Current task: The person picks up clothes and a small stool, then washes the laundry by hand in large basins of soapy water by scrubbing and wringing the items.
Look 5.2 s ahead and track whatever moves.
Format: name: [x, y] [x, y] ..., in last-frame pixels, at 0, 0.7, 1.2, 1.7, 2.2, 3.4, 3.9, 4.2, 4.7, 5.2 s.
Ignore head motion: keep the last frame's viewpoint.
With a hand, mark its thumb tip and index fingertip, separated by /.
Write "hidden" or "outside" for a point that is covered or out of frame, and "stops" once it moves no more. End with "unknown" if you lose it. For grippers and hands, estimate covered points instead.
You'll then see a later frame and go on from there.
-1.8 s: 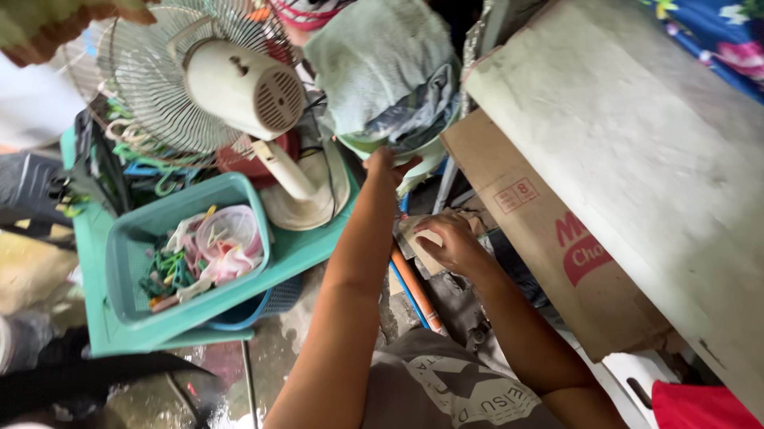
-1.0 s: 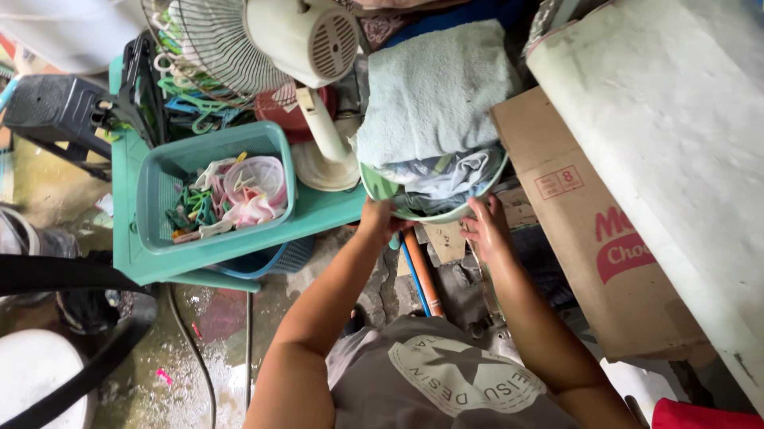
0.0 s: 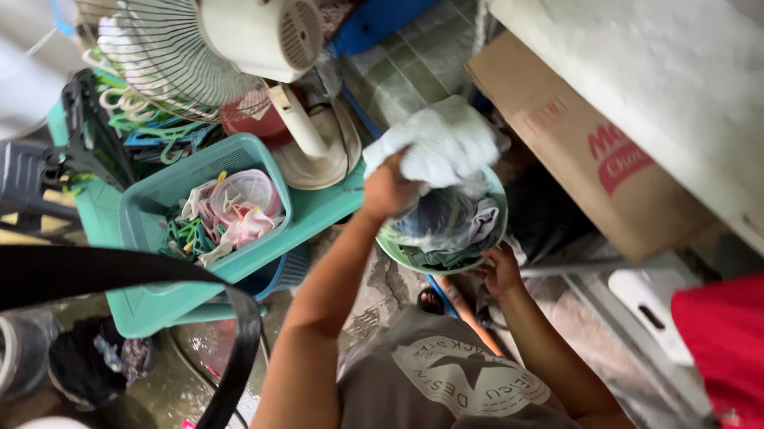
green plastic bucket stool: [442, 220] [548, 273] [659, 345] [640, 329] [648, 309] [651, 376] [673, 417] outside outside [692, 404]
pale blue towel: [436, 143] [557, 174] outside outside outside stops
clear plastic bag of items: [432, 217] [592, 279] outside [753, 371] outside outside outside outside outside outside
light denim shorts: [480, 223] [574, 307] [694, 401] [661, 371] [670, 360] [655, 424] outside outside outside outside
dark floral garment: [444, 255] [520, 311] [608, 371] [601, 361] [607, 352] [607, 413] outside outside outside outside
black strap: hidden hidden hidden [662, 249] [638, 231] [658, 299] [690, 316] [711, 327] [747, 347] [690, 322]
left hand: [420, 184]/[409, 145] [504, 189]/[500, 157] outside outside [691, 358]/[733, 325] [596, 336]/[659, 346] outside outside outside [714, 407]/[739, 386]
right hand: [487, 251]/[483, 236] [572, 335]/[569, 321] outside/[673, 411] [669, 409]/[662, 401] [674, 395]/[672, 374] outside outside outside outside outside

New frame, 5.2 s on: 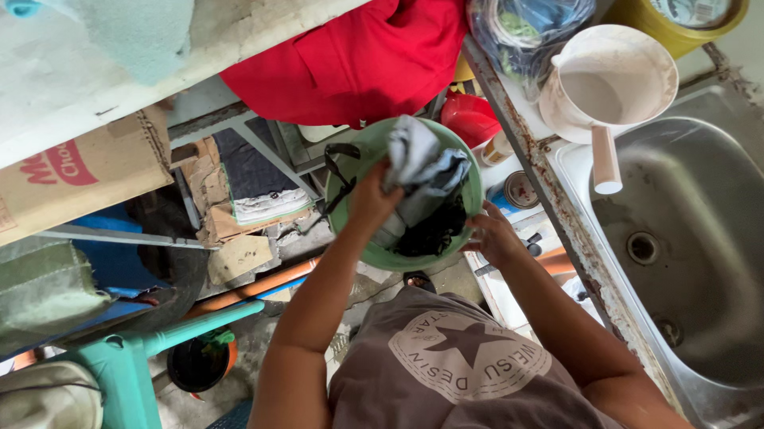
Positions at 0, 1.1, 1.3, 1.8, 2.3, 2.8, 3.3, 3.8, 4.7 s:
green plastic bucket stool: [405, 197] [439, 191] [443, 186] [417, 170] [385, 191] [370, 211] [429, 185] [439, 171] [429, 168]
light denim shorts: [424, 161] outside outside [496, 7] [496, 7] [496, 7] [496, 7] [496, 7] outside
dark floral garment: [432, 229] [443, 216] [440, 207] [432, 197] [424, 189] [408, 200] [454, 99] outside outside
black strap: [339, 176] hidden hidden [358, 122] [311, 187] [297, 215] hidden hidden hidden
left hand: [401, 191]/[390, 165] outside outside [430, 116]/[423, 103] [418, 205]/[417, 200] [418, 211]/[408, 186] [436, 95]/[437, 75] outside outside
right hand: [471, 222]/[471, 199] [483, 217]/[490, 204] [479, 210]/[482, 196] [486, 198]/[482, 186] [455, 221]/[460, 187] [447, 230]/[448, 193] [484, 197]/[494, 176] [488, 187]/[491, 169] [482, 183]/[479, 170]

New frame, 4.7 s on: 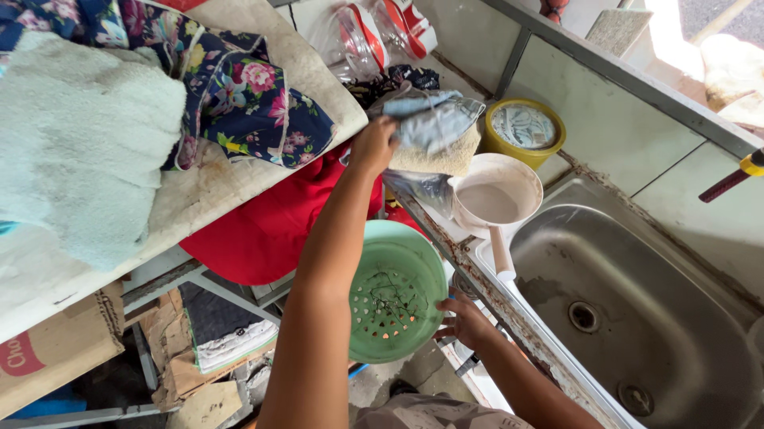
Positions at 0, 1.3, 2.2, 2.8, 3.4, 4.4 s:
green plastic bucket stool: [392, 292] [304, 394] outside outside outside outside
light denim shorts: [430, 119] outside outside outside outside outside
left hand: [400, 139]/[397, 123] outside outside outside outside outside
right hand: [441, 304]/[440, 288] [354, 375]/[353, 334] outside outside outside outside

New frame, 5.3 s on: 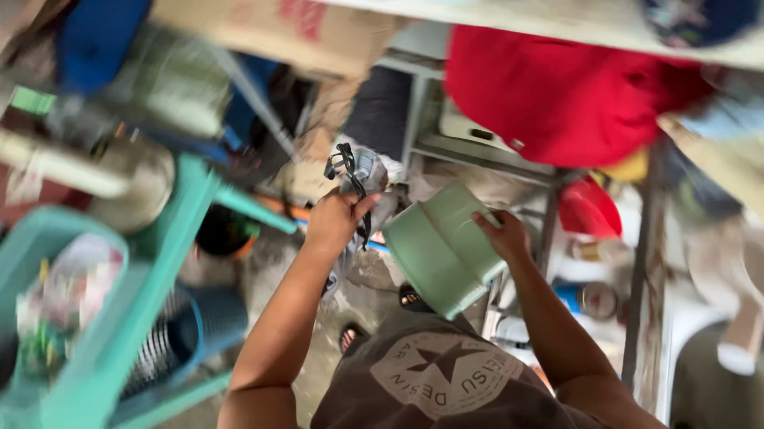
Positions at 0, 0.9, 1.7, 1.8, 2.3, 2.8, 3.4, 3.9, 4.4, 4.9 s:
green plastic bucket stool: [445, 249] [524, 265] [487, 251] [465, 251] [368, 253] [308, 368] outside outside outside outside
light denim shorts: [356, 197] outside outside outside [260, 312] outside outside outside outside outside
left hand: [378, 198]/[359, 211] outside outside [706, 69]/[723, 16] [252, 315]/[217, 295] outside outside outside outside outside
right hand: [475, 219]/[491, 222] [569, 240]/[567, 250] [530, 224]/[534, 232] [513, 222]/[522, 224] [375, 266]/[374, 234] [293, 345]/[285, 321] outside outside outside outside

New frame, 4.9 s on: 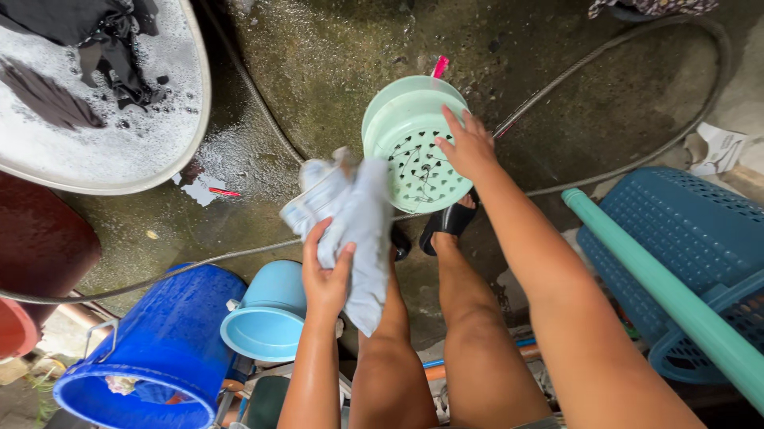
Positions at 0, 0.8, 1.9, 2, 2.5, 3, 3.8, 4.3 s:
green plastic bucket stool: [418, 143] [441, 198] stops
light denim shorts: [349, 232] [426, 153] [521, 400] [521, 400] hidden hidden hidden hidden
black garment: [667, 106] [667, 106] [667, 106] [667, 106] [667, 106] [667, 106] [667, 106] [704, 95]
left hand: [352, 246]/[328, 221] [379, 176]/[350, 153] outside/[455, 422] [460, 413]/[456, 396] [416, 247]/[410, 225] [451, 121]/[445, 120] [534, 11]/[522, 8] [562, 11]/[564, 4]
right hand: [440, 138]/[448, 104] [468, 161]/[491, 138] outside outside [551, 214]/[553, 208] [516, 152]/[528, 138] [637, 103]/[715, 60] outside

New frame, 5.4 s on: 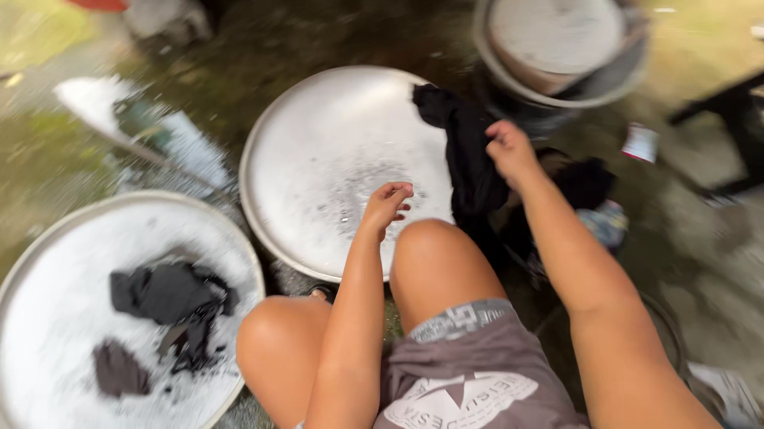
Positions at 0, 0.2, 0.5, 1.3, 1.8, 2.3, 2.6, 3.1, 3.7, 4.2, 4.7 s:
black garment: [466, 149] [381, 193] [347, 216] [371, 229] [385, 231] [383, 238] [378, 230] [389, 247] [392, 243] [372, 242] [373, 223]
left hand: [410, 191]/[410, 188] [366, 189]/[349, 187] [337, 216]/[325, 214] [299, 201]/[301, 204] [305, 202]/[305, 206] [310, 181]/[323, 188] [324, 198]/[311, 196] [323, 213]/[315, 219] [309, 185]/[326, 189] [318, 228]/[310, 237] [296, 194]/[295, 202]
right hand: [490, 151]/[486, 138] [412, 179]/[406, 175] [355, 205]/[344, 190] [340, 179]/[337, 175] [335, 170]/[329, 165] [313, 188]/[312, 181] [338, 181]/[342, 179] [333, 188]/[341, 183] [317, 185]/[322, 187] [335, 187]/[343, 188] [330, 152]/[332, 153]

